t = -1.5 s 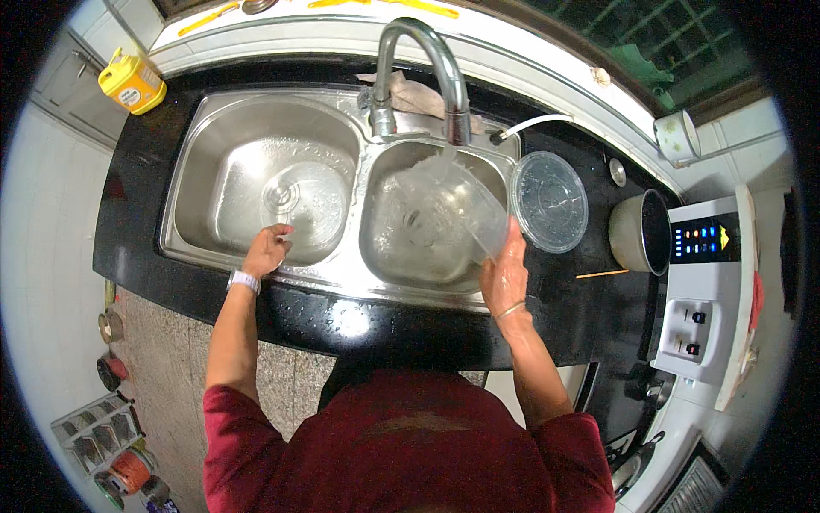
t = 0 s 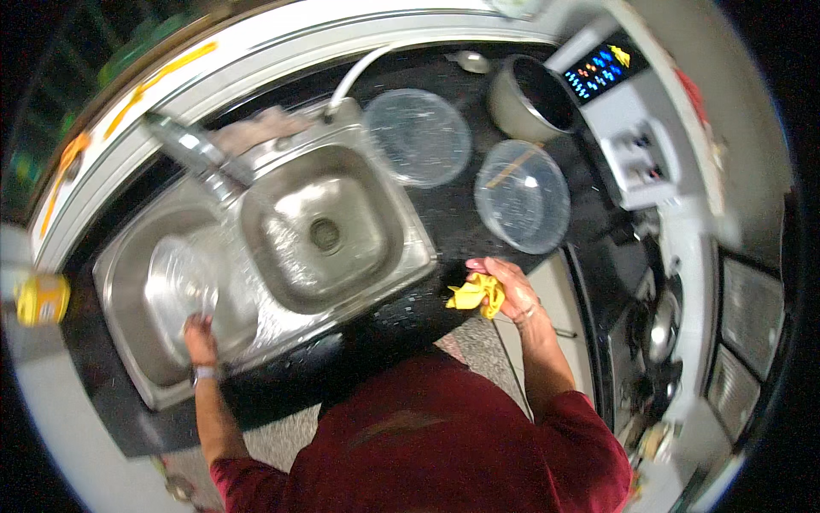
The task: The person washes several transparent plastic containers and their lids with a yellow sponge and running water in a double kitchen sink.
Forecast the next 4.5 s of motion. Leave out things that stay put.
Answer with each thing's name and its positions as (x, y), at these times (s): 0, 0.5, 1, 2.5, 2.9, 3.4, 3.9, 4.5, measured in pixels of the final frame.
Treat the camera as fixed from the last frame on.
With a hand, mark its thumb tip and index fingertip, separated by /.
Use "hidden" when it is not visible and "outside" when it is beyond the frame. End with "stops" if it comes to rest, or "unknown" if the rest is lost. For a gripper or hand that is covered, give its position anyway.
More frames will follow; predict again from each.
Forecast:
clear round plastic container: (186, 282) (288, 252) (314, 239) (322, 228) (319, 233) (328, 251) (322, 262) (314, 256)
yellow sponge cloth: (477, 295) (392, 261) hidden (331, 253) (336, 262) (323, 279) (333, 276) (330, 262)
left hand: (208, 323)/(204, 317) (283, 333)/(287, 317) (302, 272)/(263, 230) (302, 261)/(280, 245) (302, 268)/(264, 251) (307, 281)/(283, 256) (304, 292)/(275, 261) (290, 282)/(266, 267)
right hand: (487, 258)/(472, 261) (397, 256)/(385, 233) (350, 273)/(346, 269) (333, 284)/(325, 280) (338, 291)/(334, 284) (331, 295)/(315, 277) (336, 287)/(336, 282) (339, 273)/(337, 275)

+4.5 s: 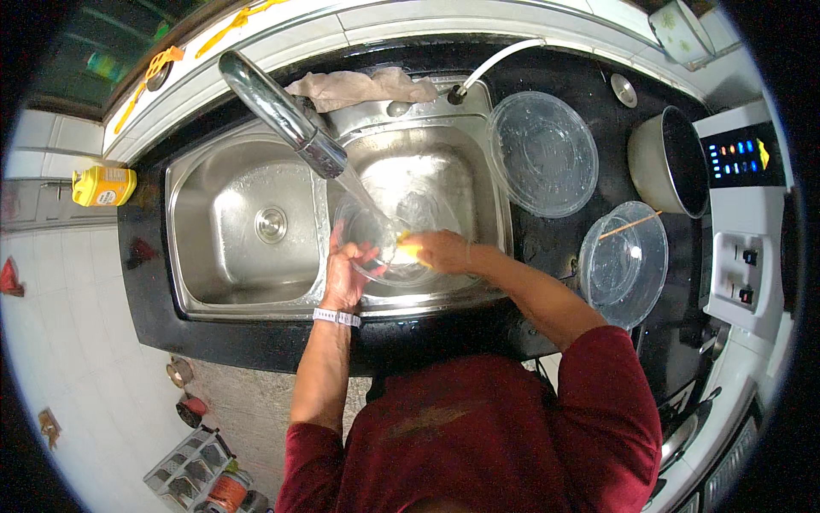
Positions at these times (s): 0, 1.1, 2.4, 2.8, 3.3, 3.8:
clear round plastic container: (395, 231) (391, 227) (393, 231) (396, 236) (382, 228) (371, 234)
yellow sponge cloth: (409, 244) (400, 181) (402, 232) (425, 254) (400, 240) (379, 280)
left hand: (360, 251)/(342, 224) (381, 243)/(385, 230) (402, 272)/(400, 240) (408, 277)/(406, 245) (387, 252)/(386, 234) (363, 266)/(362, 230)
right hand: (413, 258)/(411, 257) (410, 197)/(404, 188) (367, 207)/(364, 200) (383, 202)/(384, 203) (357, 237)/(355, 213) (358, 235)/(357, 204)

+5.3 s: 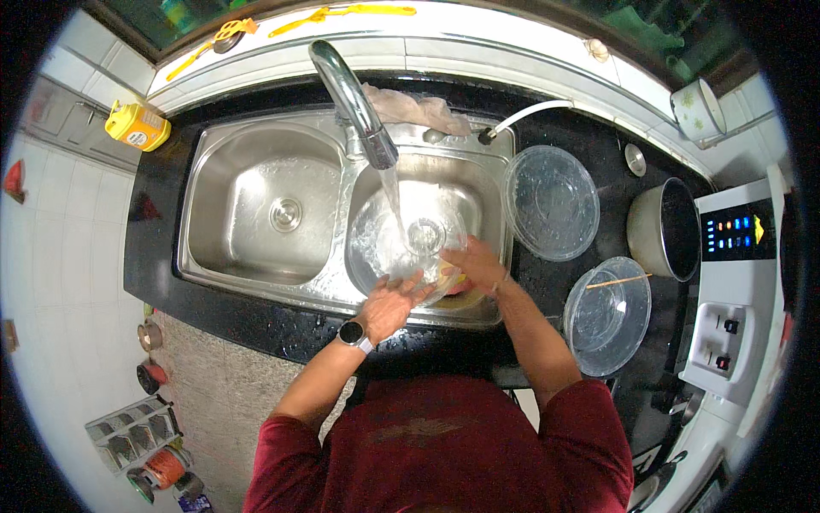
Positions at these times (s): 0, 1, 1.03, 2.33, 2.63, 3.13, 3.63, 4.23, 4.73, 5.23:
clear round plastic container: (607, 315) (607, 315) (607, 315) (607, 315) (607, 315) (607, 315) (607, 315) (603, 295) (561, 283) (487, 285)
clear round plastic container: (404, 250) (427, 225) (423, 226) (508, 241) (450, 258) (438, 244) (462, 248) (425, 239) (375, 232) (306, 242)
left hand: (398, 310)/(430, 285) (373, 243)/(372, 232) (370, 245)/(369, 233) (386, 152)/(389, 145) (381, 167)/(385, 147) (386, 246)/(393, 204) (391, 270)/(401, 215) (372, 276)/(360, 229) (319, 277)/(303, 239) (261, 274)/(239, 249)
right hand: (445, 256)/(446, 240) (464, 245)/(464, 230) (459, 247)/(460, 232) (550, 289)/(576, 267) (511, 310)/(522, 275) (491, 302)/(513, 260) (628, 354)/(650, 352) (605, 329)/(593, 326) (573, 338)/(608, 304) (541, 334)/(586, 307)

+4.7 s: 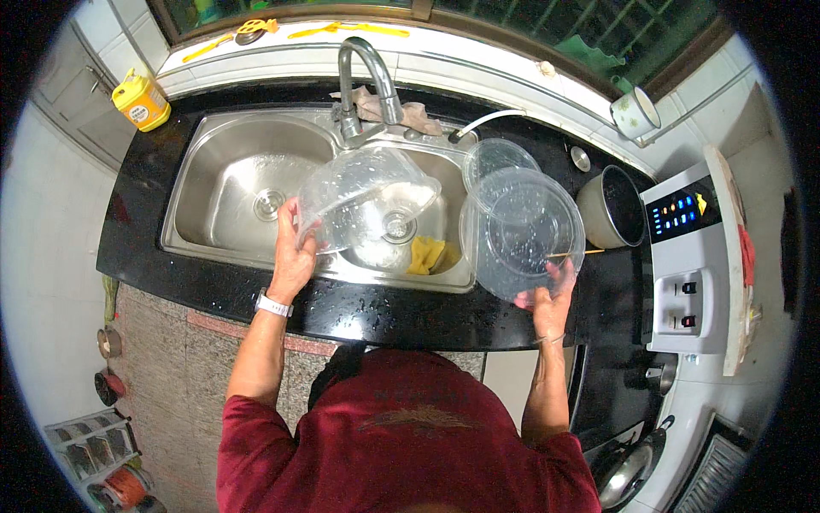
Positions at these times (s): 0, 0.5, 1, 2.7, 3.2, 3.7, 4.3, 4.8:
clear round plastic container: (523, 233) (471, 207) (377, 146) (238, 125) (251, 166) (248, 157) (240, 143) (245, 179)
clear round plastic container: (365, 199) (301, 199) (168, 157) (85, 232) (120, 249) (102, 259) (152, 221) (207, 214)
left hand: (312, 239)/(303, 201) (260, 230)/(246, 201) (165, 210)/(139, 193) (88, 261)/(71, 242) (118, 272)/(103, 245) (108, 275)/(96, 261) (148, 252)/(146, 237) (170, 239)/(185, 218)
right hand: (541, 292)/(566, 261) (513, 271)/(546, 230) (466, 197)/(496, 136) (292, 100)/(260, 58) (307, 145)/(258, 107) (298, 140)/(257, 95) (270, 184)/(277, 146) (279, 224)/(297, 170)

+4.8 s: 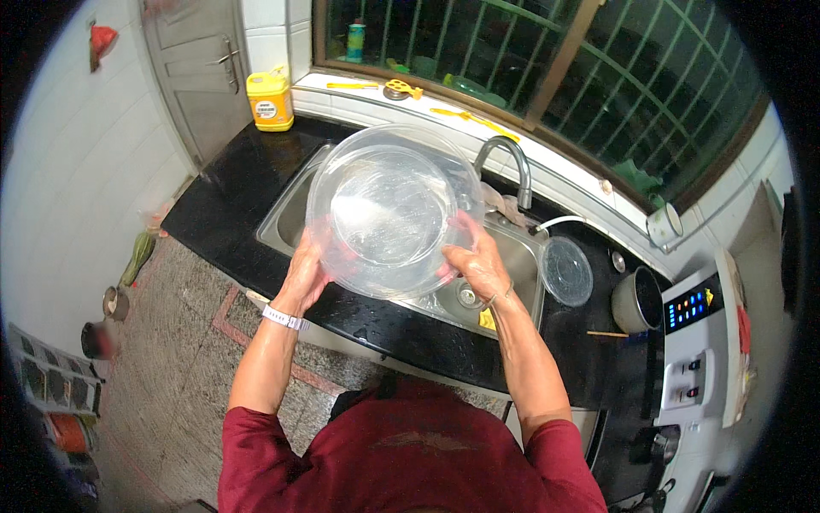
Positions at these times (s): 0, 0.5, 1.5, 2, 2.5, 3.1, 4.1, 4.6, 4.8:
clear round plastic container: (400, 209) (474, 271) (625, 372) (622, 366) (637, 351) (621, 321) (621, 321) (621, 321) hidden
clear round plastic container: (384, 221) (446, 277) (576, 346) (577, 353) (570, 332) stops
yellow sponge cloth: (488, 318) (488, 318) (488, 318) (488, 318) (488, 318) (488, 318) (482, 269) (486, 293) (482, 286)
left hand: (324, 228)/(330, 219) (376, 264)/(376, 254) (531, 344)/(518, 325) (530, 345)/(516, 340) (498, 318)/(491, 318) (376, 336)/(377, 333) (454, 294)/(463, 303) (488, 281)/(488, 293) (498, 294)/(491, 303)
right hand: (445, 249)/(454, 217) (480, 309)/(484, 281) (599, 403)/(596, 401) (610, 397)/(598, 403) (639, 368)/(639, 363) (483, 308)/(482, 305) (496, 286)/(494, 278) (491, 291)/(487, 285) (492, 288)/(486, 276)

